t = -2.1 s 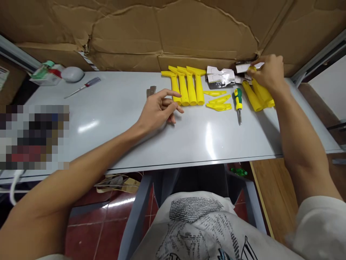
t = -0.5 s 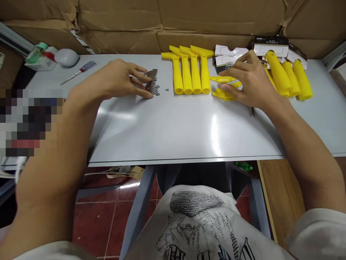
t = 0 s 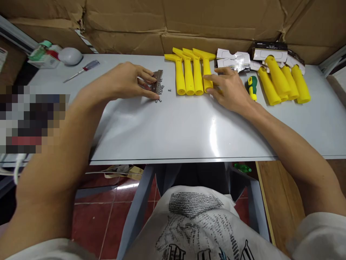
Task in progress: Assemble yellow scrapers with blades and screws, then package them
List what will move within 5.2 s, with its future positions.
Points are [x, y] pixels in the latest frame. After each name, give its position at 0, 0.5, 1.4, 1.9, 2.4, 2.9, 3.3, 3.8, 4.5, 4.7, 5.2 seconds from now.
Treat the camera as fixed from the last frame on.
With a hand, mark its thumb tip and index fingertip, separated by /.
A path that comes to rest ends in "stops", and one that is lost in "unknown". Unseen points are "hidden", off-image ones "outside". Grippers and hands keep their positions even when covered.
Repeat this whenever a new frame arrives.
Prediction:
yellow scraper handle: [207, 71] [219, 48] [198, 68] [183, 117] [197, 134] [187, 127] stops
metal scraper blade: hidden hidden hidden hidden hidden [156, 78] [159, 79] [166, 65] [202, 99] [198, 106] [238, 66]
left hand: [165, 100]/[156, 87] [158, 112]/[148, 97] [174, 65]/[166, 62] [181, 74]/[168, 85] [177, 82]/[175, 88] [159, 88]/[153, 81] [150, 89]/[149, 82] [172, 74]/[156, 72] [200, 111]/[188, 107] [200, 115]/[190, 111] [176, 110]/[180, 110]
right hand: [205, 88]/[200, 79] [228, 67]/[227, 62] [227, 78]/[233, 69] [224, 87]/[226, 87] [196, 112]/[217, 109] [208, 118]/[226, 122] [209, 95]/[229, 107] [205, 90]/[224, 106] [192, 106]/[203, 108] [191, 104]/[203, 103] [239, 49]/[250, 65]

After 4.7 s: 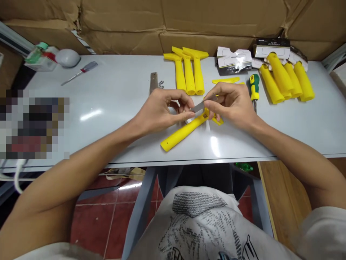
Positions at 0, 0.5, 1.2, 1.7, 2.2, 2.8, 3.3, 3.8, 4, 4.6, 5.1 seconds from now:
yellow scraper handle: [189, 129] [189, 129] [189, 129] [189, 129] [186, 116] [186, 114] [182, 117] [183, 117] [203, 110] [202, 107] [201, 107]
metal scraper blade: [200, 106] [241, 65] [239, 73] [228, 85] [219, 97] [213, 102] [214, 108] [209, 118] [209, 117] [207, 115] [206, 114]
metal scraper blade: [187, 119] [181, 114] [148, 75] [151, 80] [154, 85] stops
yellow clamp plate: hidden hidden hidden hidden hidden hidden hidden hidden [229, 94] [230, 88] [231, 76]
left hand: [202, 115]/[192, 112] [177, 111]/[181, 110] [160, 85]/[150, 76] [166, 78]/[163, 76] [184, 116]/[191, 107] [185, 114]/[191, 107] [185, 118]/[193, 110] [184, 119]/[200, 113] [188, 123]/[207, 122] [186, 121]/[204, 122] [185, 121]/[206, 121]
right hand: [193, 105]/[205, 103] [242, 47]/[253, 63] [233, 56]/[253, 66] [228, 77]/[230, 83] [213, 105]/[216, 93] [204, 111]/[216, 106] [205, 116]/[214, 99] [207, 117]/[217, 116] [212, 111]/[222, 110] [221, 95]/[227, 96] [223, 79]/[230, 69]

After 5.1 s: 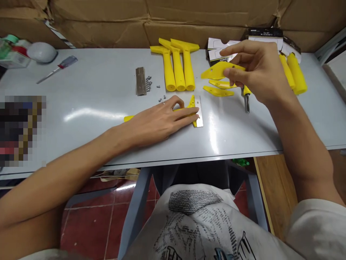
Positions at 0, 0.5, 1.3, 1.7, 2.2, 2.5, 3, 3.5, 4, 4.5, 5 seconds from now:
yellow scraper handle: [191, 104] [174, 104] [167, 102] [175, 104] [173, 106] [167, 110] [163, 110] [95, 72] [119, 84] [154, 101] [155, 109]
metal scraper blade: [198, 111] [198, 99] [192, 87] [195, 88] [199, 90] [195, 104] [192, 106] [117, 33] [147, 57] [189, 94] [193, 104]
yellow clamp plate: [221, 71] [207, 92] [200, 95] [197, 96] [193, 97] [188, 105] [184, 107] [109, 38] [139, 59] [180, 95] [184, 104]
small metal screw: [164, 97] [164, 97] [164, 97] [164, 97] [164, 97] [164, 97] [164, 97] [164, 97] [176, 90] [196, 80] hidden
left hand: [176, 119]/[198, 119] [174, 111]/[191, 113] [169, 109]/[197, 103] [177, 112]/[193, 108] [181, 111]/[189, 91] [192, 108]/[184, 100] [188, 112]/[183, 104] [123, 40]/[111, 48] [151, 63]/[137, 59] [187, 102]/[171, 89] [193, 115]/[172, 97]
right hand: [213, 74]/[220, 63] [198, 98]/[211, 86] [191, 100]/[204, 91] [187, 97]/[201, 96] [180, 98]/[197, 100] [177, 107]/[194, 107] [180, 111]/[193, 112] [186, 91]/[181, 100] [175, 104]/[175, 113] [194, 77]/[198, 82] [180, 98]/[185, 102]

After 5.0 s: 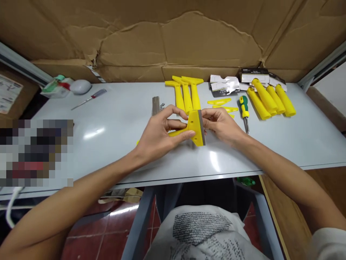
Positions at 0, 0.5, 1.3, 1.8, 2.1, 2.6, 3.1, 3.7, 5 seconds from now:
yellow scraper handle: [174, 134] [178, 136] [176, 133] [175, 134] [175, 135] [176, 133] [176, 130] [166, 113] [156, 126]
metal scraper blade: [202, 127] [204, 131] [203, 129] [203, 130] [202, 131] [203, 129] [200, 124] [183, 107] [180, 98]
yellow clamp plate: [195, 128] [198, 131] [196, 129] [196, 130] [196, 131] [198, 129] [194, 124] [177, 108] [174, 102]
small metal screw: hidden hidden hidden [194, 125] [194, 126] [195, 124] hidden hidden [166, 95]
left hand: [202, 136]/[184, 122] [201, 135]/[189, 124] [202, 134]/[187, 121] [205, 135]/[190, 122] [205, 136]/[189, 123] [206, 134]/[190, 122] [198, 128]/[190, 118] [186, 115]/[171, 104] [178, 109]/[170, 95]
right hand: [193, 124]/[194, 125] [190, 124]/[202, 128] [193, 128]/[199, 123] [189, 124]/[201, 115] [187, 125]/[200, 116] [188, 124]/[198, 114] [196, 127]/[197, 114] [205, 125]/[203, 126] [179, 111]/[184, 103]

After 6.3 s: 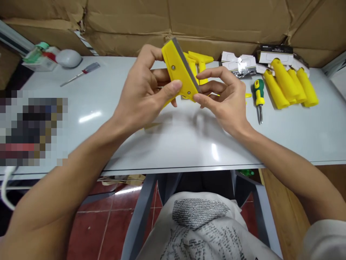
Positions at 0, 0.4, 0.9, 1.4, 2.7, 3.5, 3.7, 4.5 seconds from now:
yellow scraper handle: [165, 100] [141, 86] [126, 89] [127, 90] [130, 84] [170, 135] [172, 137] [181, 123]
metal scraper blade: [187, 65] [157, 41] [137, 44] [138, 45] [140, 47] [203, 113] [208, 118] hidden
yellow clamp plate: [180, 72] [151, 49] [133, 50] [134, 51] [136, 54] [197, 115] [199, 117] [198, 111]
small metal screw: [173, 67] [140, 43] [125, 44] [126, 46] [131, 49] [193, 108] [197, 109] hidden
small metal screw: [189, 92] [165, 70] [145, 66] [146, 67] [149, 70] [199, 125] [203, 126] hidden
left hand: [185, 84]/[169, 66] [162, 63]/[136, 43] [151, 59]/[118, 44] [146, 62]/[119, 43] [157, 69]/[126, 50] [206, 122]/[190, 112] [210, 125]/[195, 116] [209, 120]/[192, 115]
right hand: [180, 87]/[193, 80] [202, 80]/[200, 82] [175, 87]/[166, 94] [176, 91]/[173, 97] unknown

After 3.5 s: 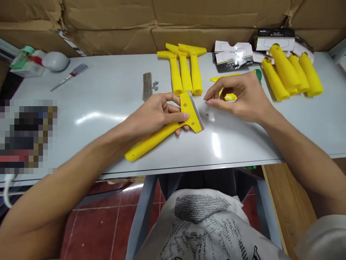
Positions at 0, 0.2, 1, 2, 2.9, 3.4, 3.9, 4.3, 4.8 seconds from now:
yellow scraper handle: [162, 134] [163, 137] [172, 122] [171, 119] [170, 117] [173, 120] [171, 110] [168, 108] [169, 106]
metal scraper blade: [196, 110] [201, 115] hidden [197, 105] [200, 103] [210, 115] [215, 115] stops
yellow clamp plate: [190, 113] [191, 114] [188, 108] [189, 104] [192, 104] [200, 116] [209, 116] stops
green and yellow screwdriver: [258, 77] [258, 77] [258, 77] [258, 77] [258, 77] [258, 88] [274, 42] [236, 72] [230, 82]
small metal screw: [192, 123] [196, 124] hidden hidden hidden hidden [209, 118] stops
left hand: [198, 120]/[182, 109] [203, 122]/[188, 113] [201, 117]/[183, 113] [188, 115]/[182, 110] [192, 114]/[185, 109] [197, 119]/[197, 120] [202, 122]/[200, 120] [203, 123]/[200, 123] [205, 125]/[199, 122]
right hand: [203, 104]/[204, 104] [193, 107]/[192, 112] [186, 107]/[190, 111] [181, 106]/[193, 102] [193, 104]/[190, 100] [251, 81]/[261, 64] [233, 20]/outside [237, 77]/[254, 15] [232, 77]/[253, 33]

